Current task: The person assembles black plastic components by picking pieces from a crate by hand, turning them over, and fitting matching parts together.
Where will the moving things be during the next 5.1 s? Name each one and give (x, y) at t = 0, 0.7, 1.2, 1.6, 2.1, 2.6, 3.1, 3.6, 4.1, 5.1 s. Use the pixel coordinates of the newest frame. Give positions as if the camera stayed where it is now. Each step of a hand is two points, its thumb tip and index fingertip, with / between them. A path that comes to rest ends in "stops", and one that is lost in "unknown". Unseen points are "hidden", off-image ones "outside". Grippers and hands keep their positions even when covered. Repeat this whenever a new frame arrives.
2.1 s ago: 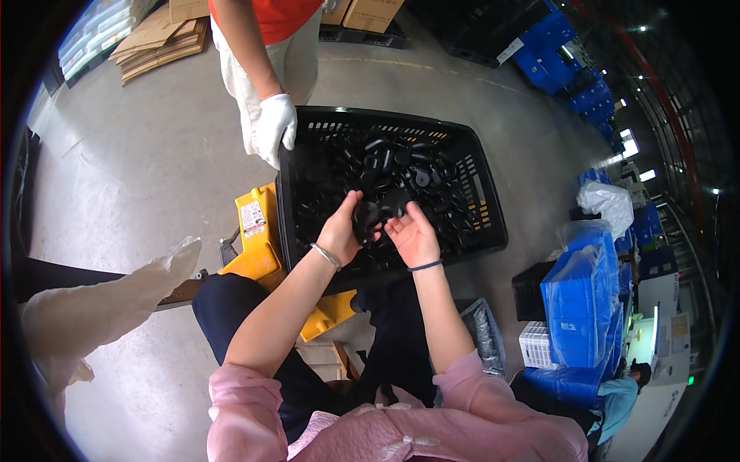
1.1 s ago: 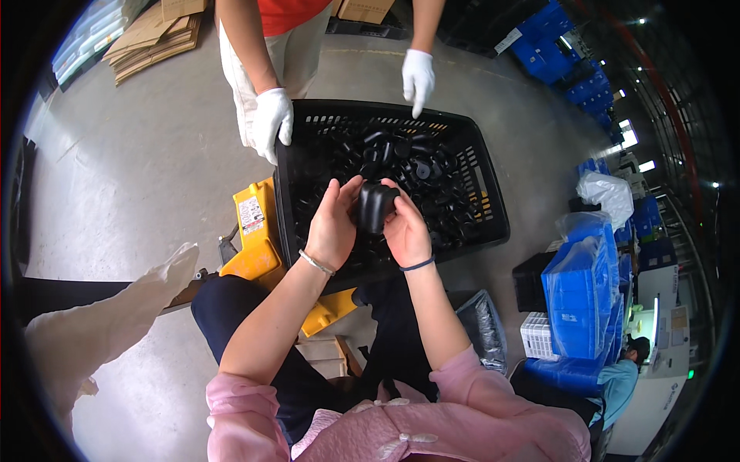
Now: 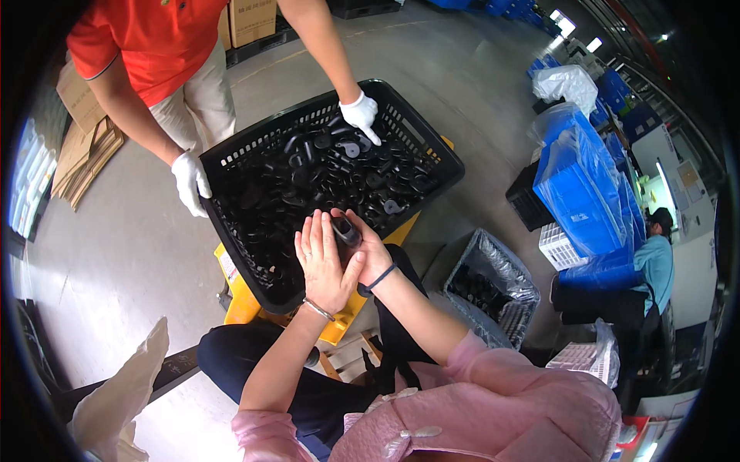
black plastic caster part: hidden hidden hidden hidden hidden (329, 181) (309, 190) (311, 193) (312, 196) (306, 226)
left hand: (360, 253)/(324, 215) (349, 265)/(336, 254) (354, 265)/(333, 257) (354, 268)/(335, 259) (359, 269)/(336, 254) (361, 268)/(335, 252) (293, 211)/(300, 203) (291, 213)/(306, 207) (306, 218)/(298, 199) (316, 226)/(312, 218)
right hand: (350, 214)/(333, 210) (487, 286)/(476, 292) (418, 206)/(431, 191) (411, 216)/(430, 192) (338, 200)/(323, 180) (329, 189)/(330, 174) (329, 176)/(317, 189) (329, 172)/(322, 193) (330, 181)/(310, 174) (307, 192)/(307, 184)

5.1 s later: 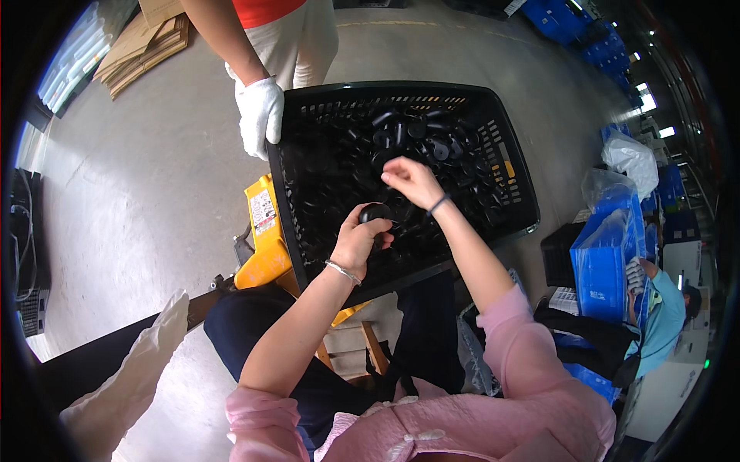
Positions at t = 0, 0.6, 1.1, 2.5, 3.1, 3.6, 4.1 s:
black plastic caster part: (375, 216) (378, 237) (376, 240) (372, 237) (370, 218) (374, 233) (384, 238)
black plastic caster part: hidden hidden (397, 211) (392, 189) (385, 215) (363, 212) (378, 214)
left hand: (387, 221)/(384, 209) (388, 216)/(387, 220) (385, 216)/(384, 218) (385, 211)/(378, 201) (405, 219)/(360, 190) (379, 217)/(358, 204) (388, 216)/(383, 201)
right hand: (383, 177)/(383, 167) (405, 187)/(398, 159) (386, 203)/(379, 180) (409, 182)/(397, 168) (397, 212)/(380, 203) (380, 186)/(376, 180) (416, 151)/(405, 139)

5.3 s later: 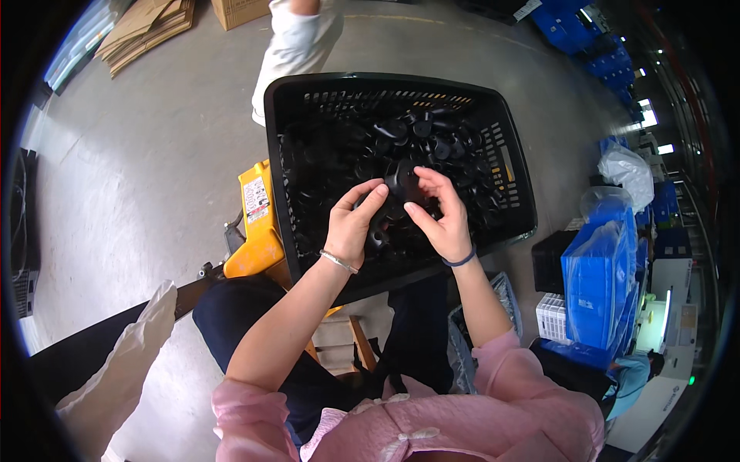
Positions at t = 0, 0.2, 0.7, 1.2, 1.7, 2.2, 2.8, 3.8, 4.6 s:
black plastic caster part: (377, 239) (378, 241) (377, 241) (382, 246) (388, 263) (385, 264) hidden (389, 245) (392, 279)
black plastic caster part: (375, 217) (377, 220) (379, 221) (386, 224) (396, 238) (394, 240) (400, 241) (395, 232) (404, 262)
black plastic caster part: (404, 185) (400, 188) (405, 198) (415, 208) (428, 233) (432, 234) (422, 231) (416, 226) (416, 255)
black plastic caster part: hidden hidden hidden (396, 131) (419, 172) (426, 188) (415, 192) (438, 189) (431, 249)
left hand: (384, 189)/(385, 184) (390, 191)/(388, 186) (390, 196)/(387, 192) (401, 203)/(400, 199) (415, 232)/(416, 222) (417, 235)/(419, 225) (410, 248)/(411, 224) (404, 226)/(401, 218) (411, 247)/(408, 236)
right hand: (412, 206)/(418, 172) (405, 212)/(414, 170) (418, 156)/(421, 135) (389, 142)/(396, 127) (429, 184)/(433, 159) (443, 184)/(435, 169) (437, 174)/(411, 165) (458, 166)/(436, 167) (432, 250)/(427, 221)

